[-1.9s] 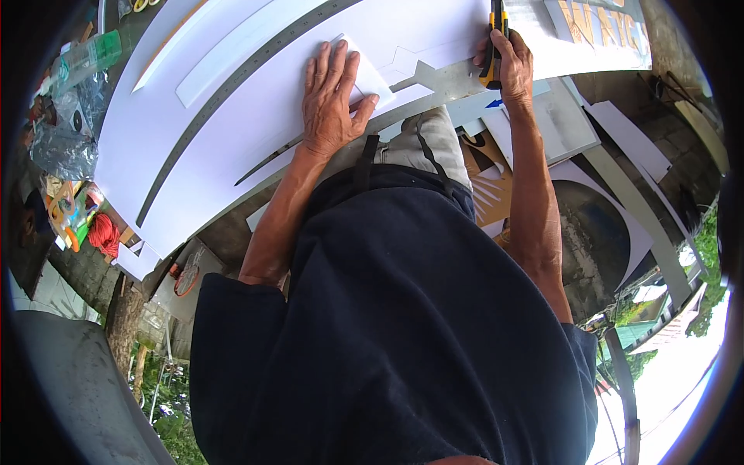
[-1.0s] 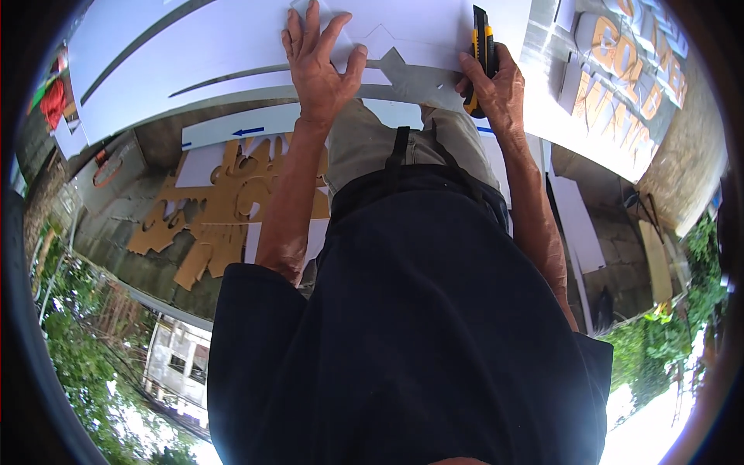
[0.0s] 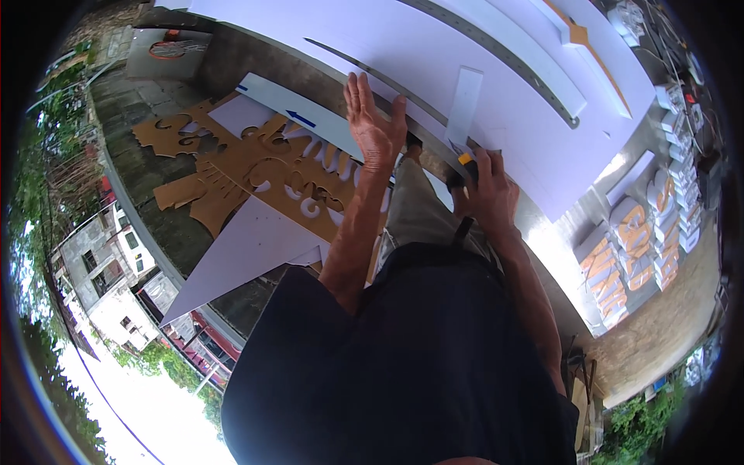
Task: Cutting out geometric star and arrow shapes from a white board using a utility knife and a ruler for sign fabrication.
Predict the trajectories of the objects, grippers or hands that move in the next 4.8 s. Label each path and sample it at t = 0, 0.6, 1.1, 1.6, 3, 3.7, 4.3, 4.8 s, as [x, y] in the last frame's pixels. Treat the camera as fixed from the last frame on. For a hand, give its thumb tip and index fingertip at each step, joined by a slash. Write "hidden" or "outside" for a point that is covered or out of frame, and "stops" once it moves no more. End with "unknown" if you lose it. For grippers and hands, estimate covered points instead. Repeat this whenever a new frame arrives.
yellow and black utility knife: [468, 170] [519, 177] [507, 186] [505, 181] [505, 179] [505, 178] [493, 172] [487, 164]
short white board strip: [464, 105] [467, 123] [471, 143] stops
left hand: [402, 99]/[361, 74] [467, 137]/[472, 95] [469, 161]/[478, 119] stops
right hand: [469, 174]/[477, 151] [503, 181]/[511, 179] [497, 190]/[502, 188] [496, 186]/[502, 189] [495, 184]/[502, 191] [496, 183]/[503, 192] [484, 178]/[493, 187] [477, 170]/[489, 180]

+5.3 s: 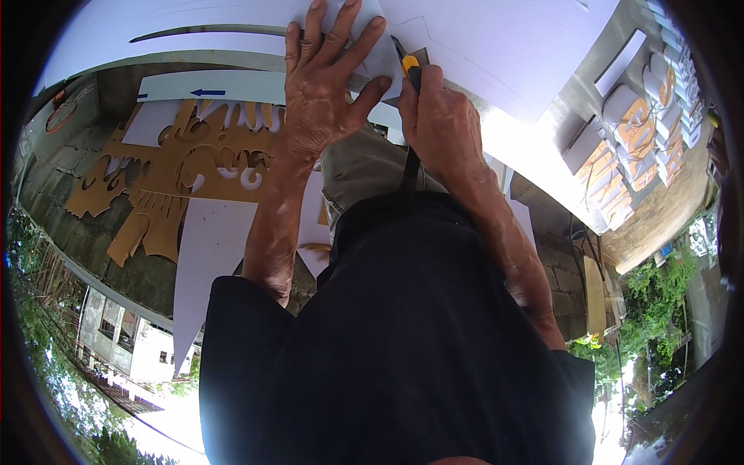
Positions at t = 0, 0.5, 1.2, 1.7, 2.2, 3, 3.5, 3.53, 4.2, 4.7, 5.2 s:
yellow and black utility knife: [413, 72] [408, 69] [416, 88] [415, 72] [412, 73] [415, 92] [415, 72] [415, 72] [410, 72] [469, 129] [491, 126]
right hand: [401, 86]/[424, 93] [402, 91]/[421, 92] [410, 112]/[427, 110] [404, 88]/[426, 96] [400, 86]/[421, 94] [408, 110]/[426, 112] [404, 87]/[425, 93] [404, 86]/[424, 93] [403, 91]/[421, 93] [456, 137]/[471, 137] [476, 133]/[491, 124]

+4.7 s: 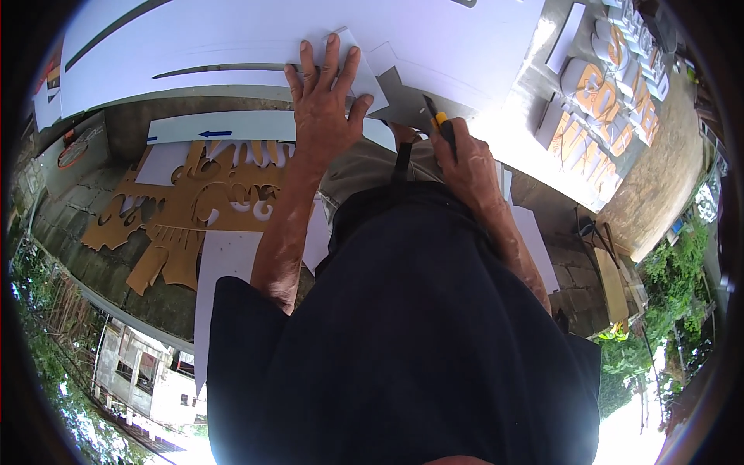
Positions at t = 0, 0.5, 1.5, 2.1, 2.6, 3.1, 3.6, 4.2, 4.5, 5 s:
yellow and black utility knife: [444, 128] [465, 123] [444, 100] [449, 158] [422, 129] [402, 113] [406, 155] [414, 162] [446, 161] [465, 137]
short white board strip: [363, 72] [359, 79] [371, 76] outside outside stops
long white board strip: hidden hidden outside outside outside outside [374, 19] [386, 41] [368, 69] [369, 75]
left hand: [370, 96]/[360, 52] [352, 94]/[334, 61] [358, 78]/[351, 64] outside outside outside [333, 20]/[377, 5] [357, 46]/[392, 23] [348, 85]/[388, 51] [340, 87]/[374, 54]
right hand: [434, 136]/[448, 134] [453, 132]/[465, 121] [432, 108]/[446, 98] [433, 147]/[436, 155] [404, 122]/[413, 130] [379, 108]/[396, 114] [388, 140]/[391, 152] [400, 148]/[403, 156] [425, 151]/[442, 154] [459, 147]/[475, 121]

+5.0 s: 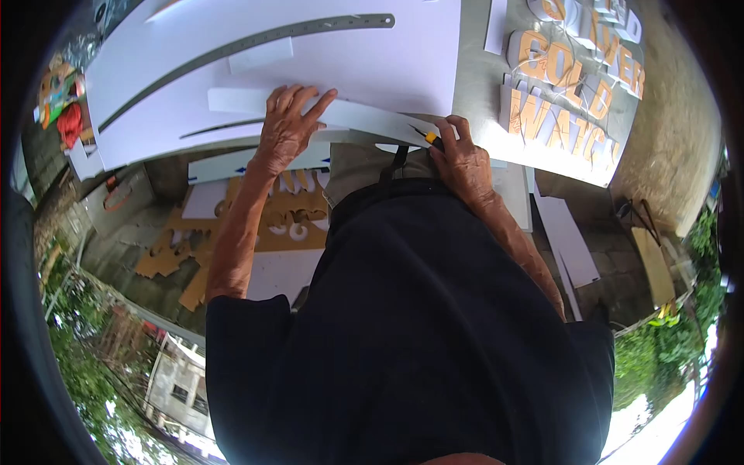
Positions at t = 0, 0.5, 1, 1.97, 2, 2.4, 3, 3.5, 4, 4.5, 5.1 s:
yellow and black utility knife: [435, 142] [464, 140] [440, 127] [449, 118] [448, 118] [449, 120] [448, 122] [450, 124] [452, 128] [451, 126] [477, 58]
long white board strip: [334, 112] [338, 106] [348, 108] [359, 108] stops
left hand: [321, 124]/[335, 93] [336, 121]/[343, 89] [385, 115]/[326, 94] [405, 113]/[339, 96] [405, 112]/[339, 96] unknown
right hand: [433, 152]/[439, 125] [460, 150]/[461, 132] [442, 138]/[447, 113] [464, 119]/[459, 103] [464, 119]/[459, 104] [463, 118]/[461, 108] [463, 118]/[462, 112] [468, 121]/[465, 109] [462, 134]/[464, 107] [470, 123]/[466, 104] [460, 77]/[473, 74]

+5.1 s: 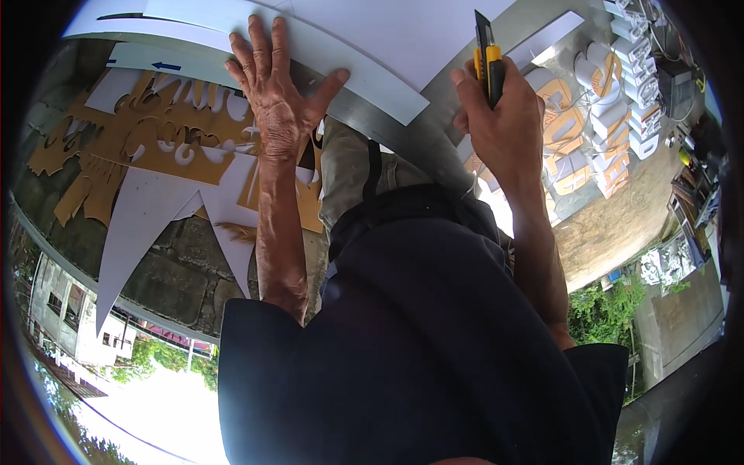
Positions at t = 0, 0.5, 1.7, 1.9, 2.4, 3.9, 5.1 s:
yellow and black utility knife: [489, 67] [426, 89] [424, 87] [425, 86] [426, 86] [427, 84] [424, 71]
left hand: [350, 75]/[283, 23] [350, 75]/[282, 23] [347, 82]/[278, 20] [334, 83]/[287, 11] [336, 80]/[303, 10] [335, 80]/[290, 10] [369, 81]/[295, 27]
right hand: [454, 74]/[470, 79] [419, 101]/[433, 87] [417, 104]/[433, 95] [418, 102]/[434, 94] [418, 102]/[434, 91] [418, 102]/[434, 92] [415, 88]/[433, 83]

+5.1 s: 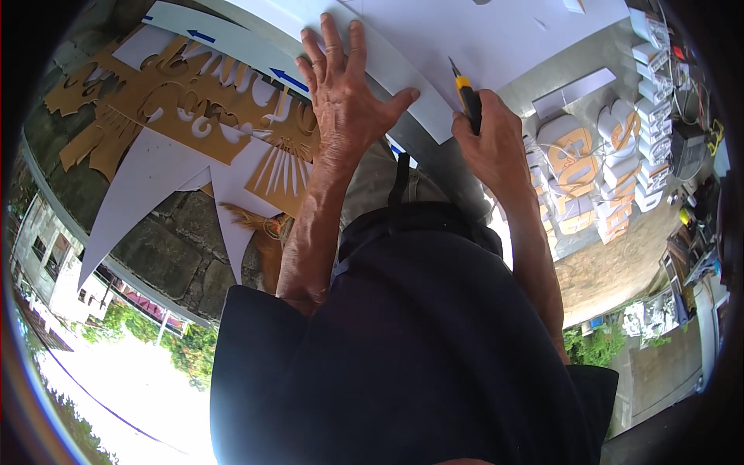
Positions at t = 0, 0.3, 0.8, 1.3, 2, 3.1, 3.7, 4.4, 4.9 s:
yellow and black utility knife: [467, 96] [427, 57] [403, 44] [398, 41] [390, 42] [412, 73] [440, 105] [461, 133] [467, 141]
long white board strip: [370, 51] [373, 50] [351, 24] [351, 23] [324, 18] [319, 19] [319, 18] [331, 26] hidden
right hand: [456, 111]/[473, 110] [423, 78]/[442, 73] [408, 62]/[423, 57] [412, 71]/[420, 64] [404, 73]/[413, 66] [424, 102]/[435, 91] [451, 135]/[459, 124] [472, 166]/[480, 152] [477, 176]/[485, 159]

